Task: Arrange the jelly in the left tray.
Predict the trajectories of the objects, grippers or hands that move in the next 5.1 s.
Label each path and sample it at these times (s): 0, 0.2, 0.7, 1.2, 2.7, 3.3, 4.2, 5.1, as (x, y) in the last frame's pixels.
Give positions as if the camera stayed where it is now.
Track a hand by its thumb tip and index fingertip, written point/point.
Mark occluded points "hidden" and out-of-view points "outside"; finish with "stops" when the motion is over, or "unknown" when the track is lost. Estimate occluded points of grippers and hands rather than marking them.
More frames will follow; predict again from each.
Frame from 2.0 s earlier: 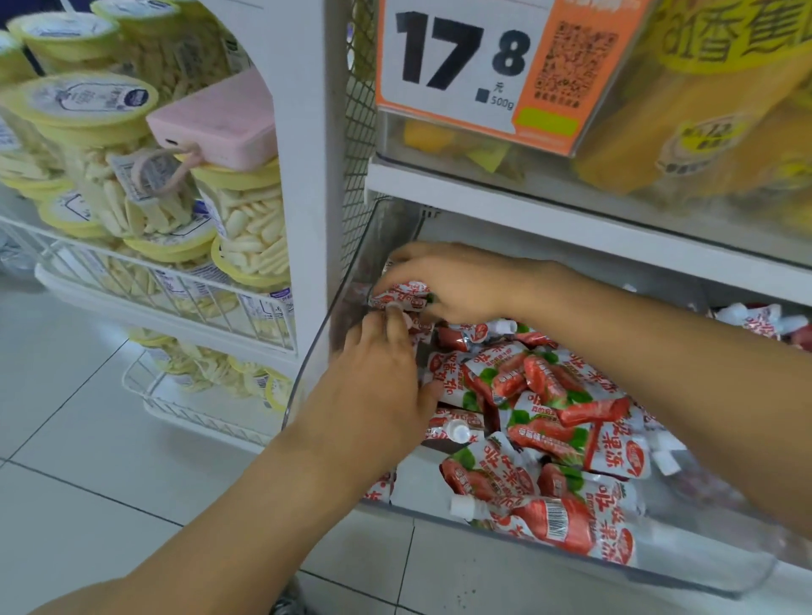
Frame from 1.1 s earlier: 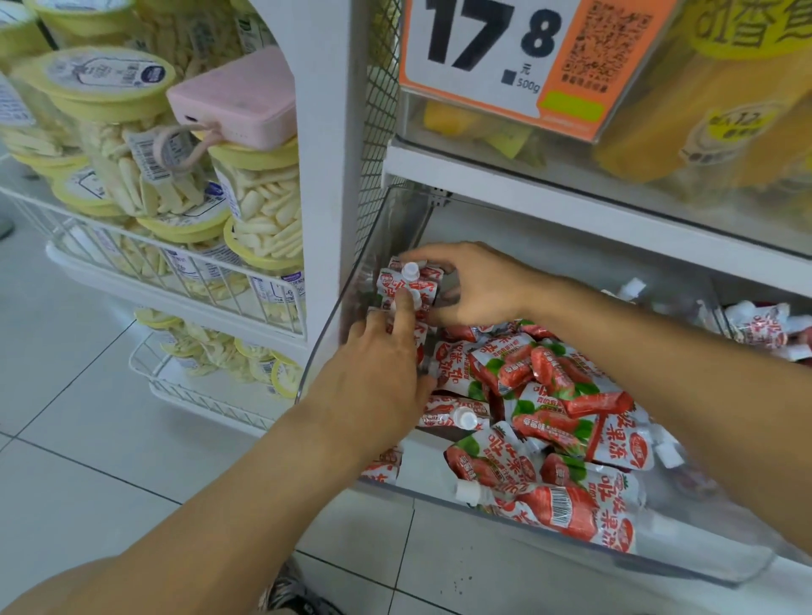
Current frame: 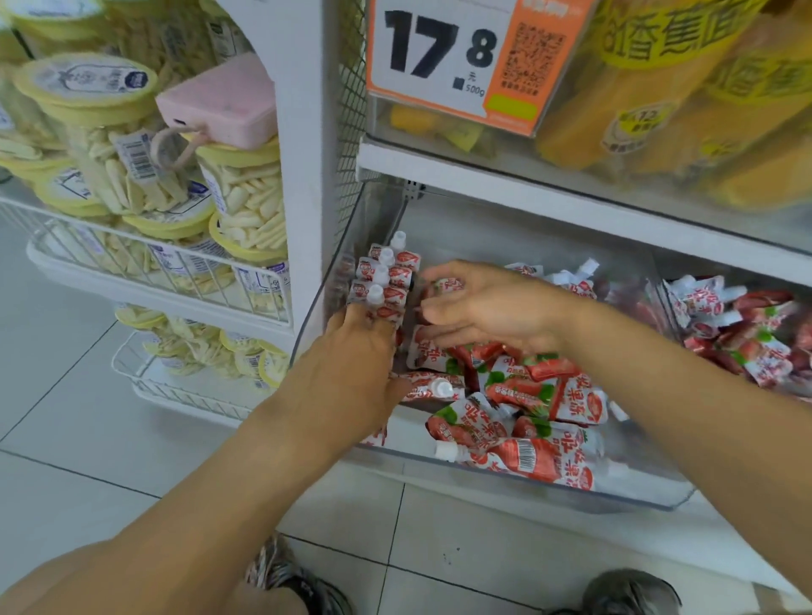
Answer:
red and white jelly pouch: (431, 388) (437, 388) (443, 390) (431, 439) (430, 447) stops
red and white jelly pouch: (510, 457) (510, 457) (538, 425) (541, 382) (412, 324) (423, 329) (440, 351) (445, 403)
red and white jelly pouch: (466, 422) (466, 422) (466, 422) (466, 422) (477, 404) (435, 416) (422, 418) (422, 418)
left hand: (419, 374)/(396, 322) (449, 398)/(455, 341) (467, 364)/(459, 360) (484, 433)/(466, 413) (431, 308)/(403, 293) (443, 320)/(420, 301) (456, 347)/(457, 323) (497, 433)/(470, 404)
right hand: (427, 327)/(414, 289) (486, 424)/(465, 386) (574, 413)/(544, 387) (558, 415)/(560, 367) (470, 409)/(473, 384) (433, 402)/(417, 389) (481, 409)/(469, 372) (500, 421)/(522, 336)

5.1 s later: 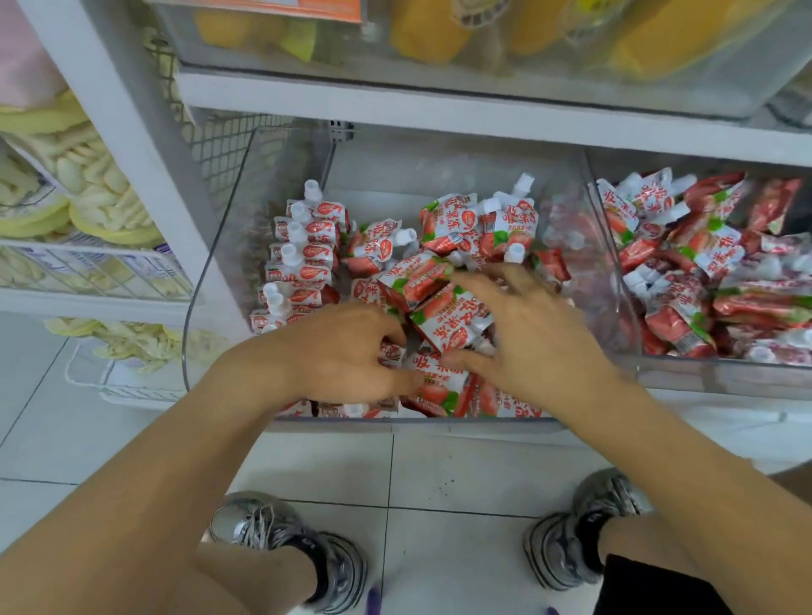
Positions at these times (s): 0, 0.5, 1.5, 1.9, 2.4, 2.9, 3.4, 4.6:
red and white jelly pouch: (414, 279) (395, 260) (294, 268) (291, 264) (288, 259) (288, 246) (336, 244) (371, 302)
red and white jelly pouch: (369, 293) (369, 293) (369, 293) (372, 300) (377, 298) (357, 289) (357, 322) (372, 323)
left hand: (430, 377)/(410, 352) (438, 308)/(426, 192) (309, 230)/(242, 290) (300, 227)/(243, 285) (298, 221)/(247, 281) (288, 216)/(253, 252) (339, 232)/(324, 203) (398, 328)/(378, 280)
right hand: (439, 363)/(453, 271) (420, 254)/(423, 253) (362, 285)/(384, 275) (379, 334)/(391, 283) (395, 297)/(396, 267) (358, 289)/(365, 267) (382, 324)/(347, 306) (388, 296)/(379, 286)

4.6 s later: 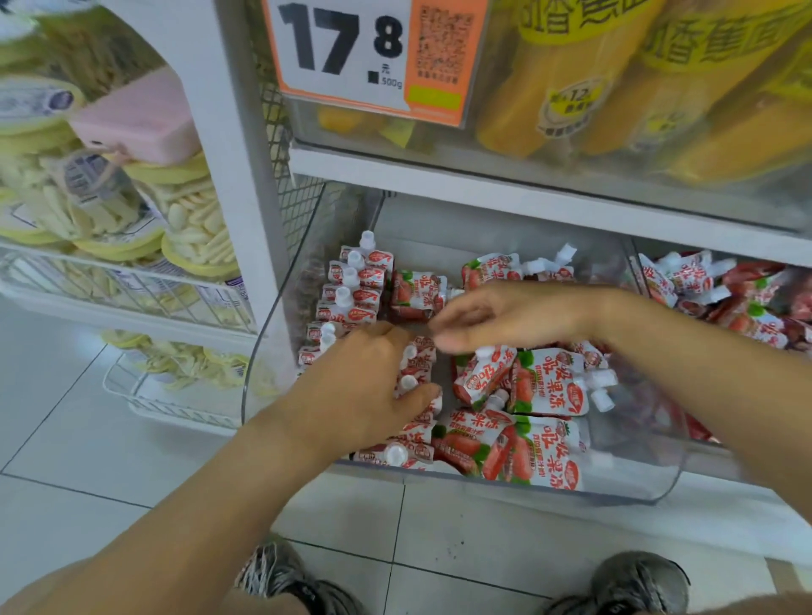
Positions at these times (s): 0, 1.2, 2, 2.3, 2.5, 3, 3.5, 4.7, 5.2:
red and white jelly pouch: (415, 351) (423, 320) stops
red and white jelly pouch: (420, 293) (420, 293) (419, 285) (429, 276) (422, 273) (412, 286) (416, 293) (424, 299) (424, 299)
red and white jelly pouch: (492, 273) (492, 273) hidden hidden hidden hidden hidden (418, 269) (422, 285)
left hand: (442, 382)/(425, 332) (448, 350)/(429, 277) (450, 351)/(435, 282) (451, 347)/(440, 282) (451, 349)/(436, 278) (450, 348)/(435, 271) (448, 345)/(430, 269) (441, 330)/(428, 276) (446, 306)/(426, 233)
right hand: (436, 350)/(423, 337) (441, 284)/(434, 259) (452, 299)/(422, 279) (411, 276)/(417, 272) (419, 309)/(429, 282) (408, 300)/(409, 286) (419, 310)/(388, 298) (423, 281)/(418, 255) (461, 305)/(438, 283)

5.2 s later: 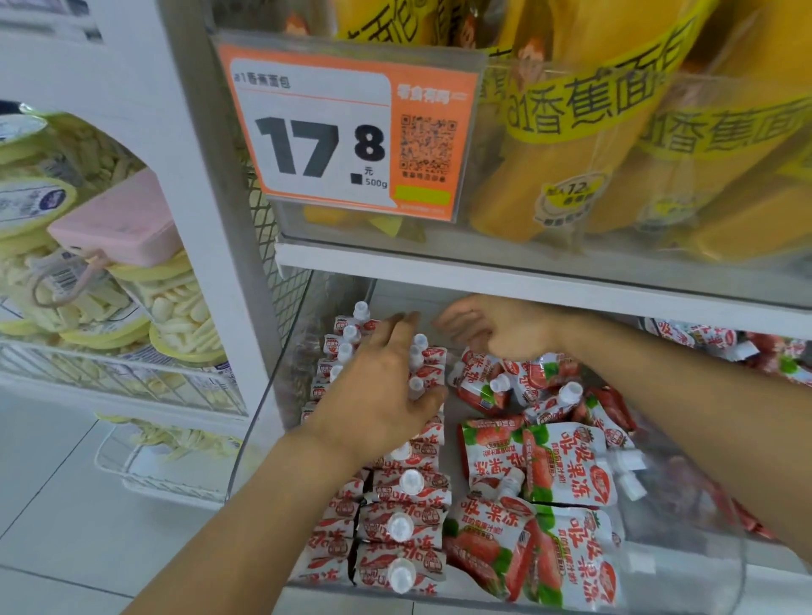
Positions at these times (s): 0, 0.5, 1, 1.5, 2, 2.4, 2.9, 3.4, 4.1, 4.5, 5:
red and white jelly pouch: (478, 382) (476, 383) (476, 316) (420, 333) stops
red and white jelly pouch: (491, 541) (491, 541) (491, 541) (491, 541) (491, 541) (528, 558) (473, 499) (482, 437) (483, 433) (455, 387) (482, 405)
red and white jelly pouch: (570, 464) (570, 464) (570, 464) (570, 464) (570, 464) (568, 467) (544, 424) hidden hidden hidden hidden
red and white jelly pouch: (572, 557) (572, 557) (572, 557) (572, 557) (572, 557) (572, 557) (572, 557) (559, 552) (557, 481) (553, 520) (535, 574)
left hand: (450, 382)/(425, 303) (444, 385)/(434, 330) (439, 384)/(433, 337) (448, 412)/(423, 334) (467, 413)/(446, 342) (581, 560)/(574, 483) (503, 500)/(520, 444) (457, 423)/(474, 397) (483, 414)/(476, 385) (460, 376)/(414, 313) (479, 388)/(447, 339)
right hand: (467, 373)/(441, 348) (467, 394)/(468, 339) (461, 323)/(472, 310) (438, 329)/(441, 335) (471, 348)/(452, 315) (582, 568)/(558, 462) (553, 418)/(564, 413) (558, 578)/(529, 506) (586, 497)/(548, 443) (536, 586)/(529, 496) (521, 590)/(509, 570)

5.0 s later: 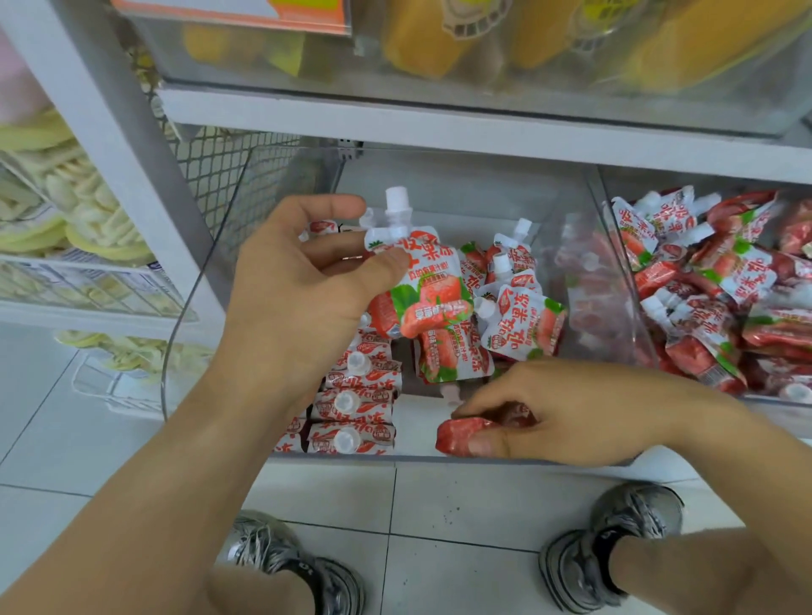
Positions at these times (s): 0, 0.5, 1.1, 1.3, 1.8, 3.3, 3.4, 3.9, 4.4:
red and white jelly pouch: (420, 281) (426, 289) (428, 294) (436, 304) (454, 359) (440, 412) (439, 412) (459, 398) (451, 412)
red and white jelly pouch: (472, 432) (459, 428) (434, 436) (440, 438) stops
red and white jelly pouch: (452, 351) (452, 351) (452, 351) (452, 351) hidden (452, 351) (451, 351) (489, 282) (486, 324)
left hand: (410, 256)/(376, 207) (422, 266)/(392, 219) (424, 281)/(401, 224) (426, 296)/(413, 234) (450, 365)/(497, 335) (503, 464)/(503, 427) (501, 460)/(501, 423) (483, 383)/(484, 384) (473, 406)/(475, 406)
right hand: (456, 444)/(453, 435) (457, 427)/(454, 406) (431, 429)/(433, 432) (448, 386)/(427, 403) (502, 334)/(494, 310) (462, 371)/(434, 338) (461, 374)/(443, 351) (478, 299)/(486, 259) (485, 334)/(484, 301)

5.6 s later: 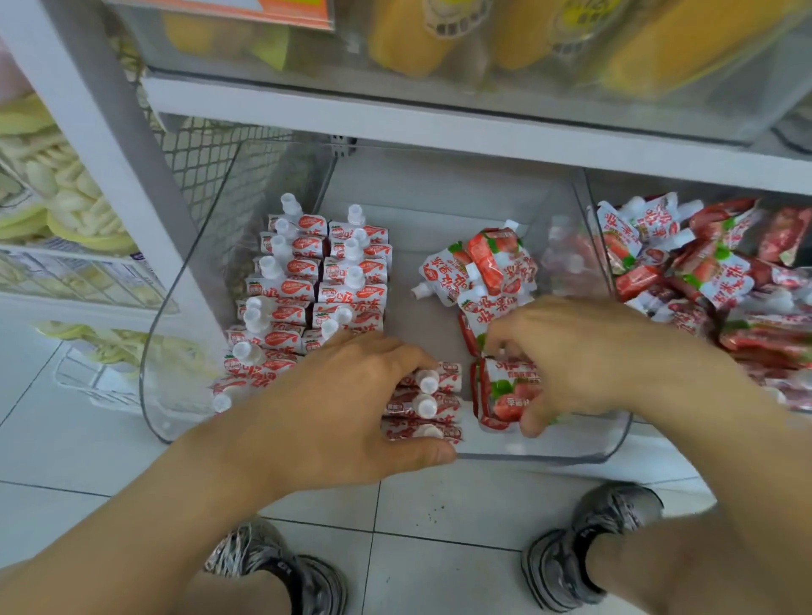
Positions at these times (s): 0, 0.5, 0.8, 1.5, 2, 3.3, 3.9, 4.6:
red and white jelly pouch: (510, 392) (499, 318) (474, 268) (423, 338) (422, 346) stops
red and white jelly pouch: (502, 260) (502, 260) (502, 260) (502, 260) (502, 260) (432, 288) (419, 316) (428, 312)
left hand: (464, 454)/(450, 366) (480, 311)/(447, 298) (468, 303)/(471, 282) (425, 427)/(420, 366) (465, 412)/(447, 296) (467, 405)/(456, 334) (440, 380)/(431, 309) (455, 344)/(453, 286)
right hand: (521, 443)/(491, 361) (479, 366)/(462, 277) (446, 328)/(487, 205) (440, 351)/(424, 325) (459, 350)/(414, 347) (438, 293)/(411, 263) (436, 328)/(411, 307) (420, 272)/(409, 243)

